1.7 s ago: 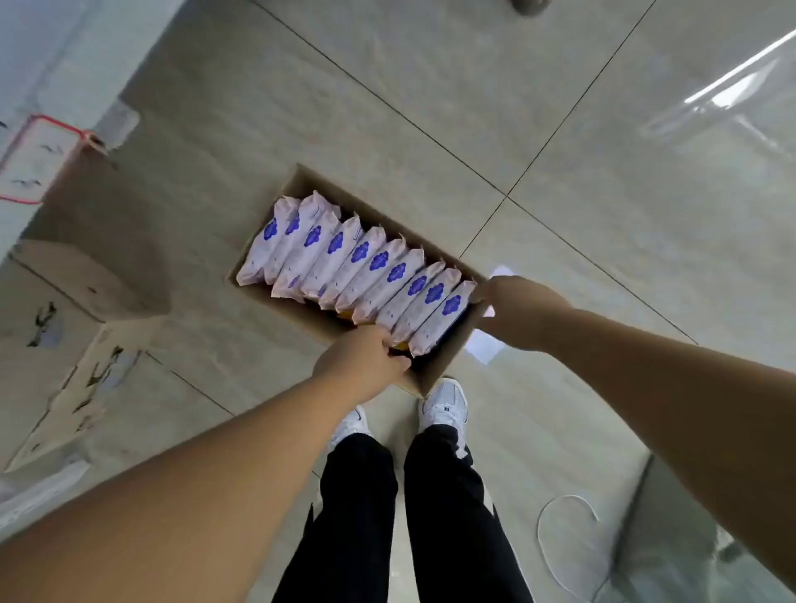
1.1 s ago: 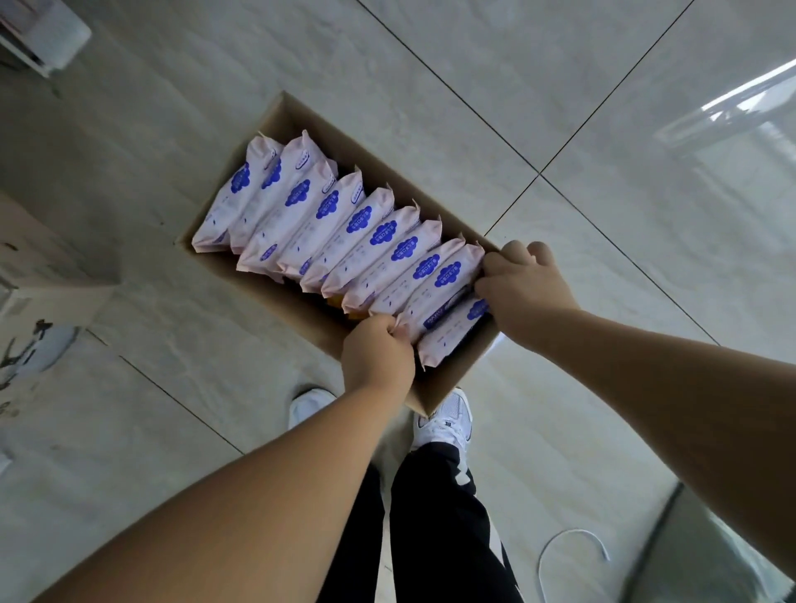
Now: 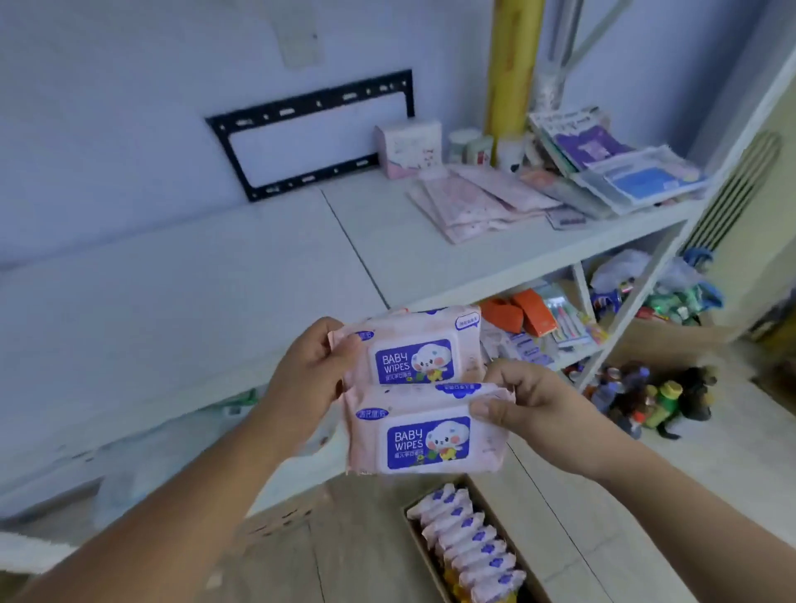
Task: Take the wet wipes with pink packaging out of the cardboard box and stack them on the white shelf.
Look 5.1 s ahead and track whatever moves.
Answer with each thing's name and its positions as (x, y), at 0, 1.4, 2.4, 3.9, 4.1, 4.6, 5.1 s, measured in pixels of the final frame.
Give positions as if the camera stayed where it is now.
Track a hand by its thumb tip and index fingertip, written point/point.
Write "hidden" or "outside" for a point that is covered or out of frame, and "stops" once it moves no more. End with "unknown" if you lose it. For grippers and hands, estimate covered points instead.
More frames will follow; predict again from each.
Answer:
pink baby wipes pack: (425, 431) (89, 305) (74, 256) (84, 242) stops
pink baby wipes pack: (410, 351) (58, 257) (64, 217) stops
left hand: (357, 342)/(355, 355) (24, 271)/(11, 270) (35, 225)/(36, 226) (208, 348)/(209, 350) (281, 372)/(283, 373) (482, 524)/(476, 523) (469, 577)/(465, 566)
right hand: (467, 403)/(485, 414) (97, 268)/(108, 273) (82, 223)/(88, 227) (261, 331)/(277, 329) (328, 366)/(342, 370) (557, 534)/(558, 531) (556, 596)/(552, 587)

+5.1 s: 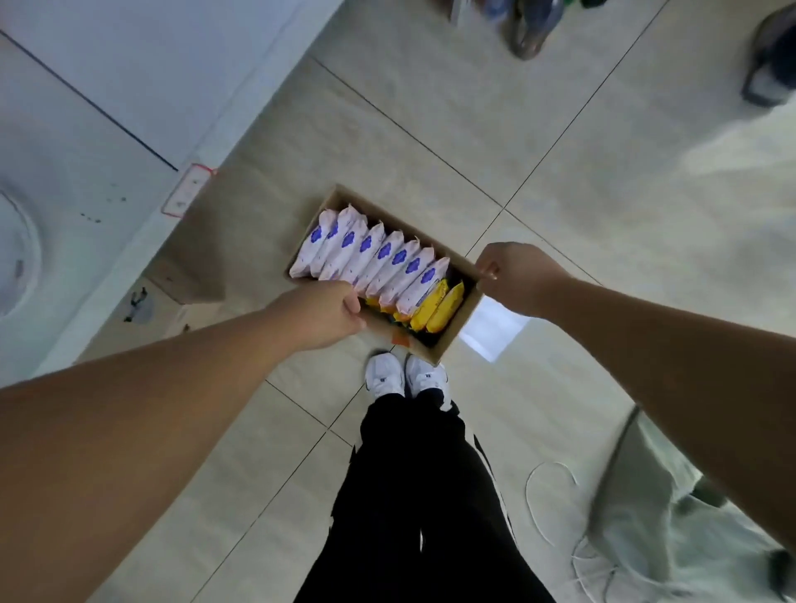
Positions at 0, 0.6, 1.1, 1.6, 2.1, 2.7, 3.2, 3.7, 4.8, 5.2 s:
pink baby wipes pack: (423, 286) (422, 291) (426, 291) (399, 176) hidden hidden hidden hidden outside hidden
pink baby wipes pack: (407, 276) (407, 276) (405, 258) (363, 60) hidden hidden hidden hidden hidden hidden
left hand: (367, 325)/(358, 314) (397, 301)/(388, 296) (385, 262)/(383, 262) (274, 15)/(275, 41) unknown
right hand: (486, 282)/(479, 273) (445, 276)/(430, 262) (445, 266)/(447, 266) (455, 96)/(490, 104) unknown

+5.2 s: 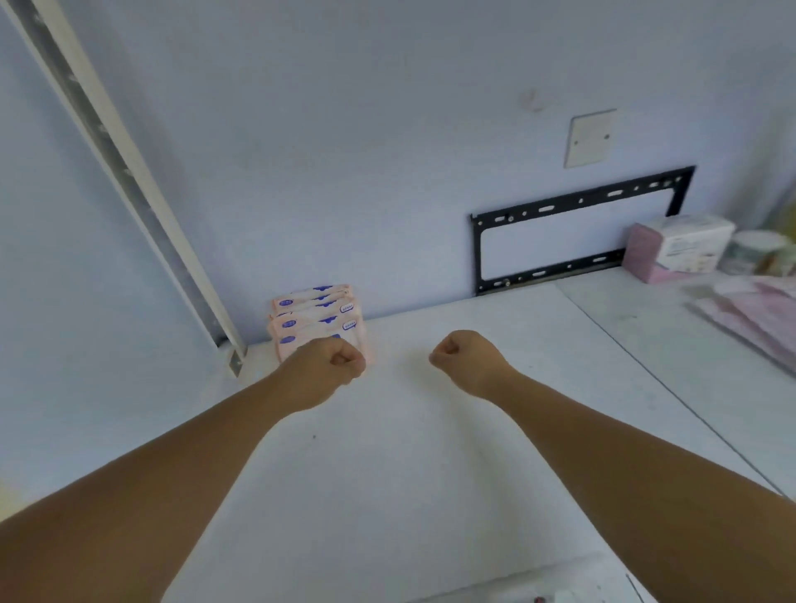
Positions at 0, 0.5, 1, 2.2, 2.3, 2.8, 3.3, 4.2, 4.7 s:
left hand: (356, 371)/(360, 372) (573, 559)/(576, 561) outside outside outside outside outside outside outside
right hand: (435, 355)/(446, 365) (706, 564)/(707, 577) outside outside outside outside outside outside outside

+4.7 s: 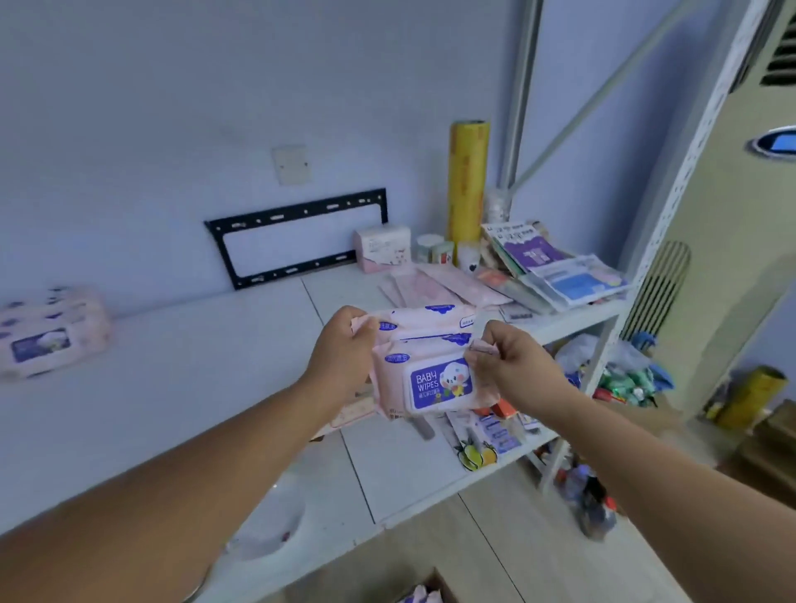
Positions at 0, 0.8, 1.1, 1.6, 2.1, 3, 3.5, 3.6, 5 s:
pink baby wipes pack: (433, 378) (98, 394) (72, 402) (68, 392) (51, 388) (61, 364) stops
pink baby wipes pack: (417, 323) (71, 343) (50, 352) (57, 342) (46, 338) stops
left hand: (369, 317)/(372, 329) (4, 352)/(20, 348) outside/(4, 359) (12, 342)/(22, 339) outside/(2, 339) (137, 359)/(151, 361) (397, 422)/(398, 421) (436, 462)/(435, 461) outside
right hand: (473, 351)/(489, 362) (105, 357)/(99, 362) (79, 364)/(79, 370) (74, 349)/(85, 354) (52, 339)/(51, 342) (190, 353)/(196, 358) (417, 430)/(427, 446) (453, 462)/(464, 480) outside

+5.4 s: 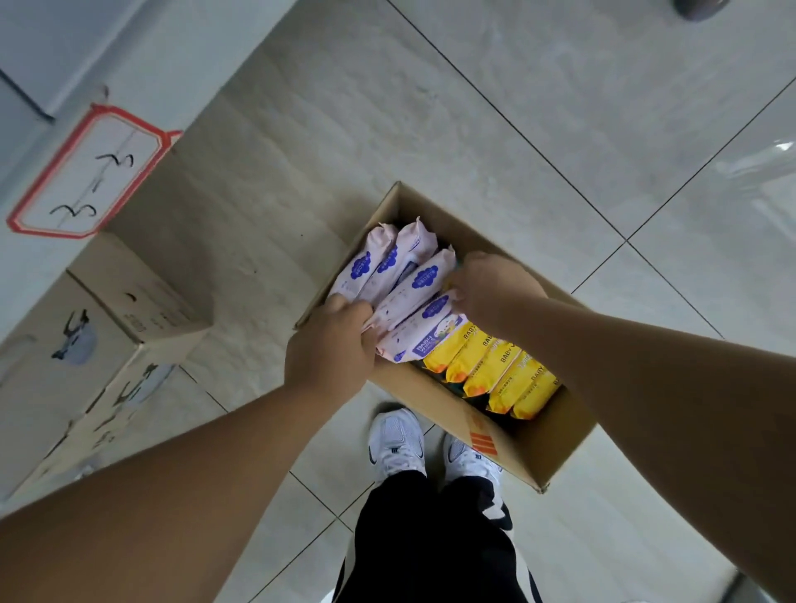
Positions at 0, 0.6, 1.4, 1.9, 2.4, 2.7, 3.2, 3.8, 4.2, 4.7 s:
pink baby wipes pack: (423, 328) (512, 318) hidden hidden hidden hidden hidden hidden hidden hidden
pink baby wipes pack: (412, 290) (507, 154) hidden hidden hidden hidden hidden hidden hidden hidden
left hand: (371, 323)/(361, 329) (401, 94)/(391, 127) unknown
right hand: (461, 292)/(460, 292) (619, 210)/(657, 249) unknown

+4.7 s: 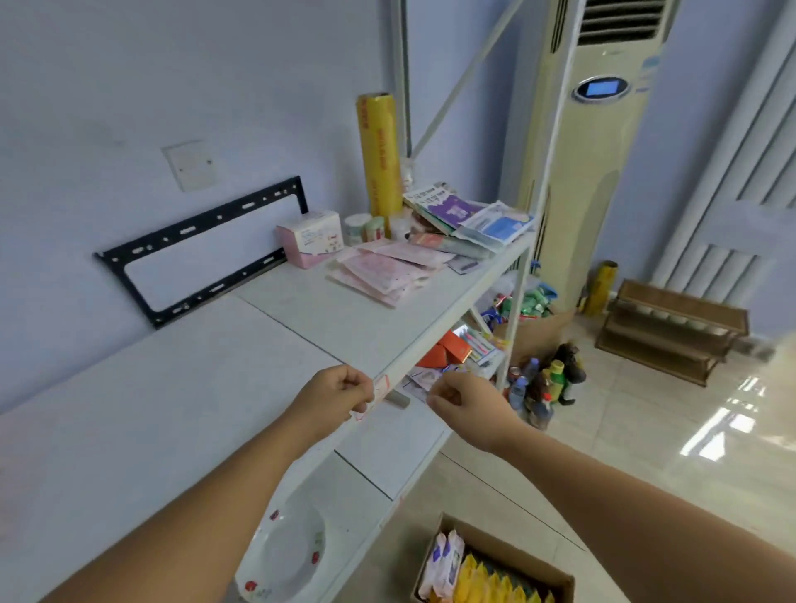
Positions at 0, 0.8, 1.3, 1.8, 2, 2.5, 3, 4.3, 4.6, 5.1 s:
pink baby wipes pack: (449, 563) (449, 563) (449, 563) (449, 563) (450, 570) (458, 560) (497, 510) (321, 378) (97, 524) outside
pink baby wipes pack: (433, 564) (433, 564) (433, 564) (433, 564) (436, 559) (441, 535) (487, 475) (279, 322) (50, 454) outside
left hand: (368, 388)/(368, 392) (478, 485)/(472, 490) (450, 572)/(440, 574) (440, 581)/(426, 587) (436, 581)/(425, 587) (427, 542)/(424, 544) (464, 468)/(464, 473) (221, 343)/(220, 358) outside outside
right hand: (434, 400)/(436, 408) (526, 473)/(531, 479) (481, 536)/(484, 535) (459, 547)/(448, 526) (461, 551)/(455, 542) (474, 558)/(481, 558) (515, 507)/(509, 502) (350, 342)/(350, 349) (151, 456)/(147, 461) outside

